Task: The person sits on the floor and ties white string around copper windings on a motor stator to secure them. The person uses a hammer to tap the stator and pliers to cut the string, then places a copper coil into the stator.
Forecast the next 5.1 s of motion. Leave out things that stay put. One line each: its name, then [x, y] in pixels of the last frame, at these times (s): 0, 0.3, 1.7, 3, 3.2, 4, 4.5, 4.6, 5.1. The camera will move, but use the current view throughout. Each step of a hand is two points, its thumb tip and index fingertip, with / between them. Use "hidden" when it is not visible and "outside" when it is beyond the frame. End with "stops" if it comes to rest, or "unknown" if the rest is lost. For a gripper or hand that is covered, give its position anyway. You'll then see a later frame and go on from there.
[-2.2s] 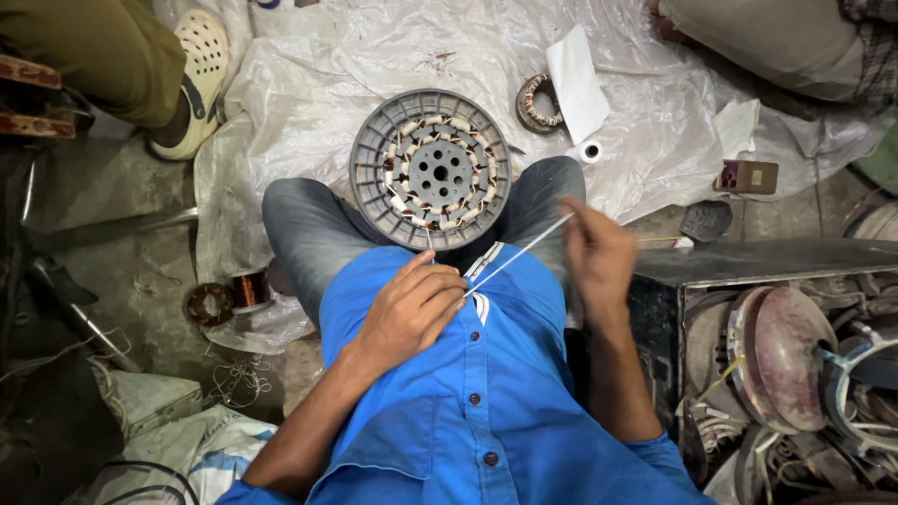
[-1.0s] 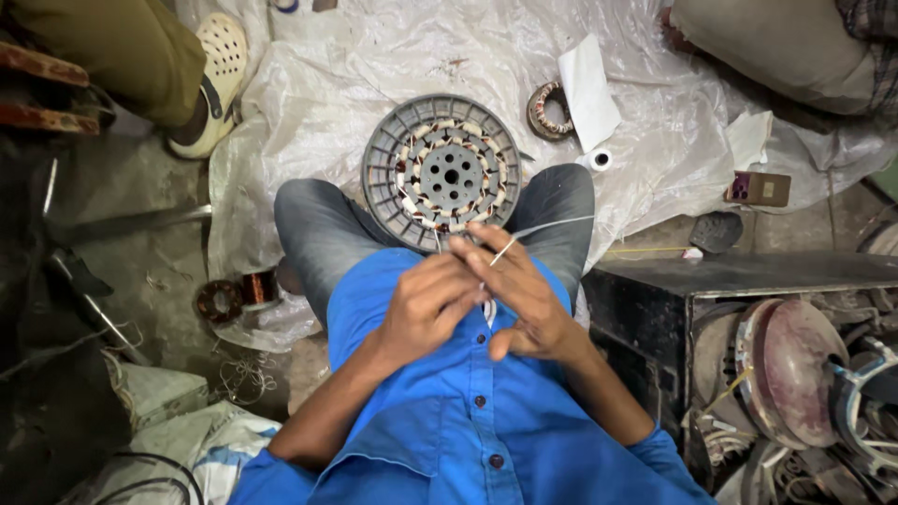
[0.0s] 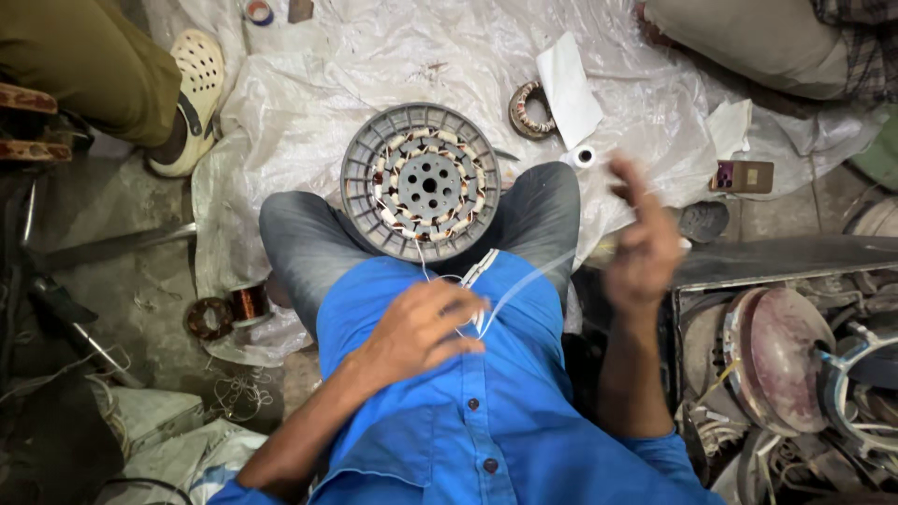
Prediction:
white string: [491, 311] [502, 270] [482, 293] [494, 282] [486, 291] [492, 292] [452, 276] [473, 290] [455, 306]
left hand: [480, 349]/[480, 311] [494, 311]/[488, 280] [504, 306]/[493, 265] [498, 298]/[492, 287] [503, 292]/[493, 253] [482, 297]/[477, 298] [505, 333]/[517, 315] [492, 323]/[510, 302] [440, 291]/[437, 275]
right hand: [625, 227]/[617, 161] [508, 373]/[475, 264] [509, 281]/[491, 226] [546, 297]/[541, 204] [531, 327]/[508, 218] [589, 231]/[575, 212] [608, 197]/[589, 170] [527, 256]/[520, 248] [468, 284]/[471, 270]

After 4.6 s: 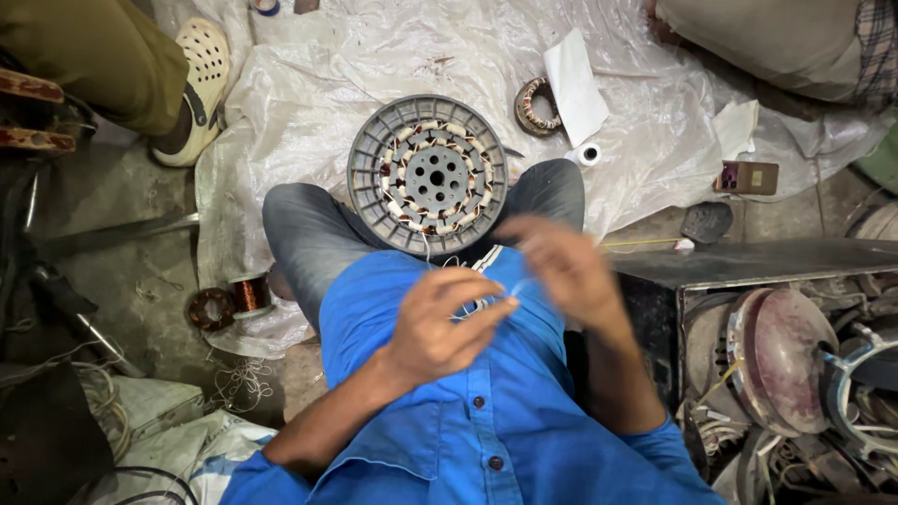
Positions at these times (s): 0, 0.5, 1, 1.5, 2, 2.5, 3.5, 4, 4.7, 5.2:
white string: [477, 288] [458, 303] [458, 301] [449, 296] [449, 294] [453, 293] [438, 280] [441, 301] [430, 295] [439, 293]
left hand: [496, 321]/[515, 299] [444, 288]/[442, 272] [431, 265]/[430, 268] [401, 244]/[397, 234] [413, 246]/[403, 233] [411, 279]/[404, 275] [441, 274]/[441, 268] [419, 261]/[416, 261] [492, 323]/[496, 309] [497, 334]/[496, 314]
right hand: [532, 254]/[525, 246] [472, 281]/[475, 267] [478, 257]/[489, 253] [487, 196]/[496, 200] [462, 199]/[469, 199] [461, 211]/[468, 181] [409, 404]/[386, 374] [441, 277]/[442, 250] [448, 364]/[449, 339] [475, 304]/[469, 297]

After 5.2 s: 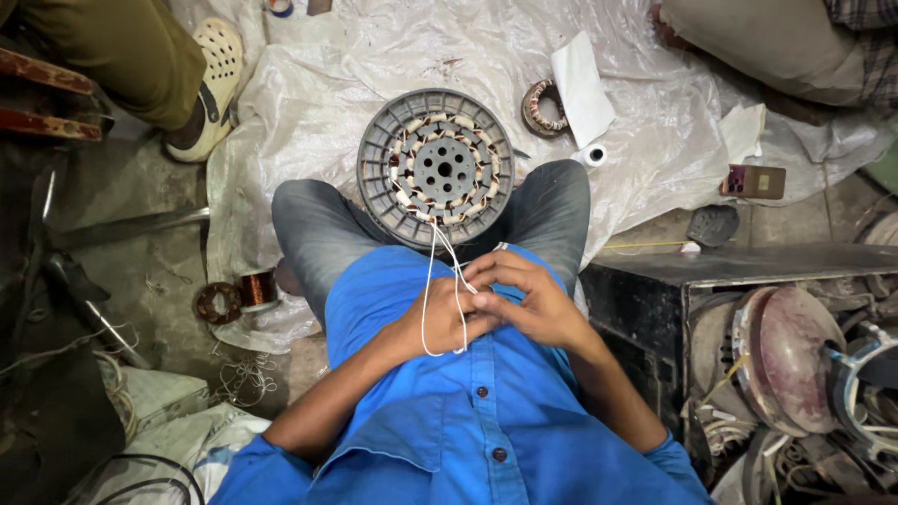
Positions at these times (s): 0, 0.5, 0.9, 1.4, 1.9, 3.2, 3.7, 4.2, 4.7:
white string: [446, 288] [447, 296] [443, 266] [437, 283] [422, 239] [452, 222] [451, 229] [459, 271] [451, 313]
left hand: [503, 328]/[502, 309] [424, 286]/[444, 271] [376, 274]/[410, 287] [391, 310]/[424, 317] [353, 311]/[400, 304] [385, 247]/[379, 233] [419, 243]/[409, 237] [392, 263]/[393, 254] [496, 439]/[509, 420]
right hand: [481, 297]/[476, 291] [530, 291]/[524, 291] [718, 226]/[709, 235] [581, 208]/[585, 189] [770, 220]/[762, 212] [810, 193]/outside [501, 260]/[491, 253] [583, 439]/[556, 429] [575, 255]/[564, 254]

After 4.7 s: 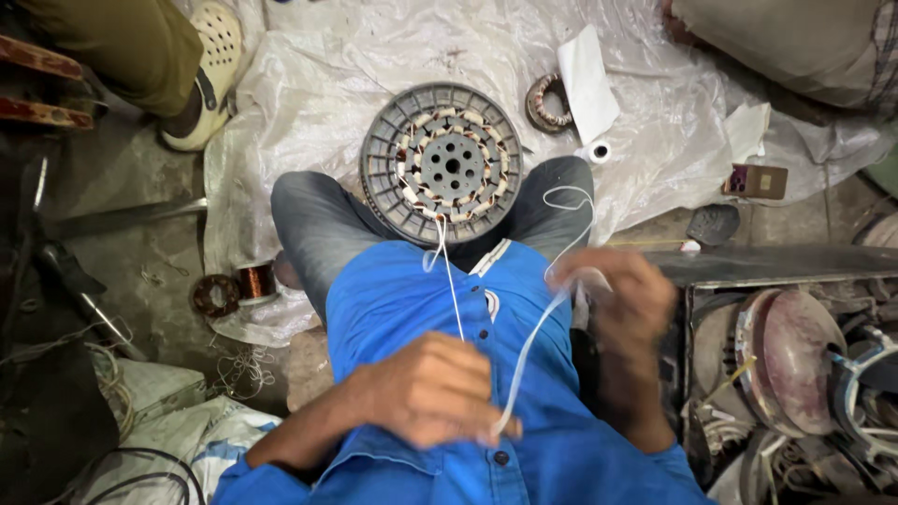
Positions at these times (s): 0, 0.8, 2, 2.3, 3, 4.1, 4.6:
white string: [457, 317] [443, 316] [464, 279] [463, 279] [472, 304] [458, 299] [464, 299]
left hand: [499, 447]/[513, 428] [407, 258]/[402, 248] [433, 246]/[429, 237] [422, 251]/[419, 246] [449, 285]/[440, 277] [437, 229]/[439, 214] [441, 223]/[441, 210]
right hand: [585, 263]/[574, 261] [452, 370]/[428, 369] [457, 236]/[457, 220] [488, 257]/[473, 241] [450, 258]/[446, 247] [447, 275]/[433, 268] [457, 275]/[443, 276]

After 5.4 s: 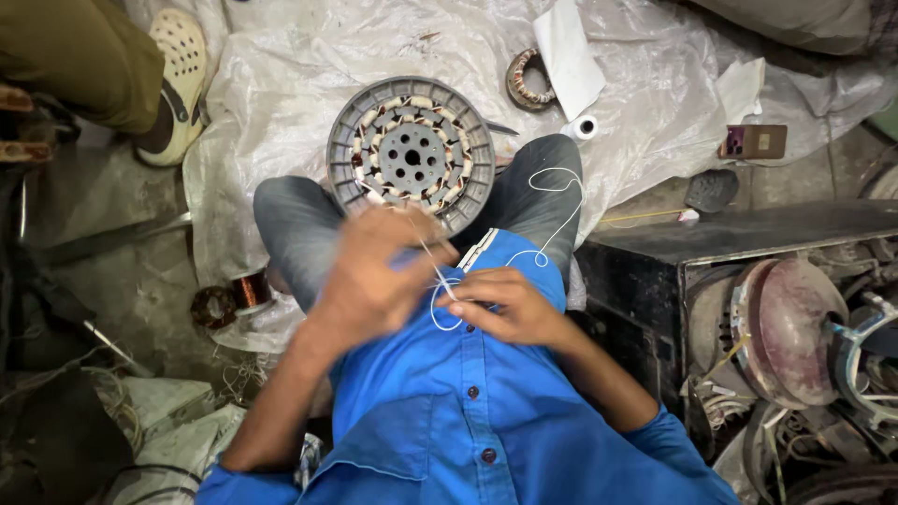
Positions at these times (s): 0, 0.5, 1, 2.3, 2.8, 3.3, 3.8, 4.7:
white string: [449, 289] [499, 268] [461, 292] [343, 219] [314, 241] [344, 231] [311, 265] [311, 259]
left hand: [422, 280]/[435, 254] [453, 314]/[448, 299] [447, 333]/[446, 292] [292, 252]/[240, 221] [102, 254]/[104, 244] [400, 283]/[404, 281] [297, 370]/[325, 357] [446, 267]/[439, 233]
right hand: [455, 311]/[445, 303] [606, 207]/[599, 206] [466, 301]/[466, 290] [497, 253]/[499, 245] [514, 238]/[516, 228] [475, 275]/[474, 263] [540, 199]/[537, 183] [456, 253]/[453, 242]

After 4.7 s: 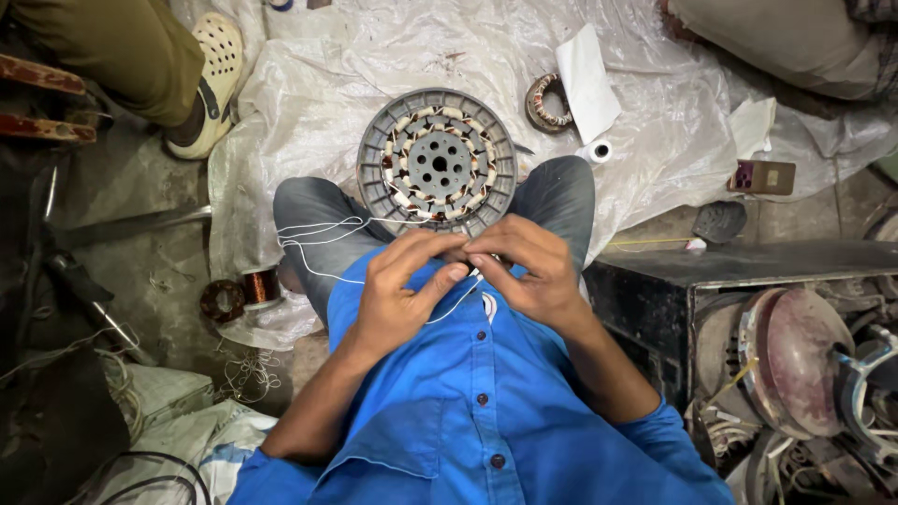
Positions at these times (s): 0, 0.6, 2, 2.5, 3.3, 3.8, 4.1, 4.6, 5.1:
white string: [337, 252] [329, 262] [321, 266] [324, 266] [319, 266] [309, 261] stops
left hand: [466, 269]/[461, 236] [423, 256]/[427, 259] [406, 221]/[401, 214] [423, 242]/[427, 227] [434, 262]/[431, 240] [432, 259]/[431, 233] [431, 252]/[429, 235] [430, 235]/[419, 228] [429, 235]/[412, 222]
right hand: [475, 257]/[473, 245] [479, 259]/[483, 247] [453, 192]/[454, 183] [447, 198]/[448, 189] [444, 204]/[447, 195] [442, 211]/[442, 199] [443, 216]/[443, 204] [442, 213]/[442, 197] [452, 198]/[451, 187]

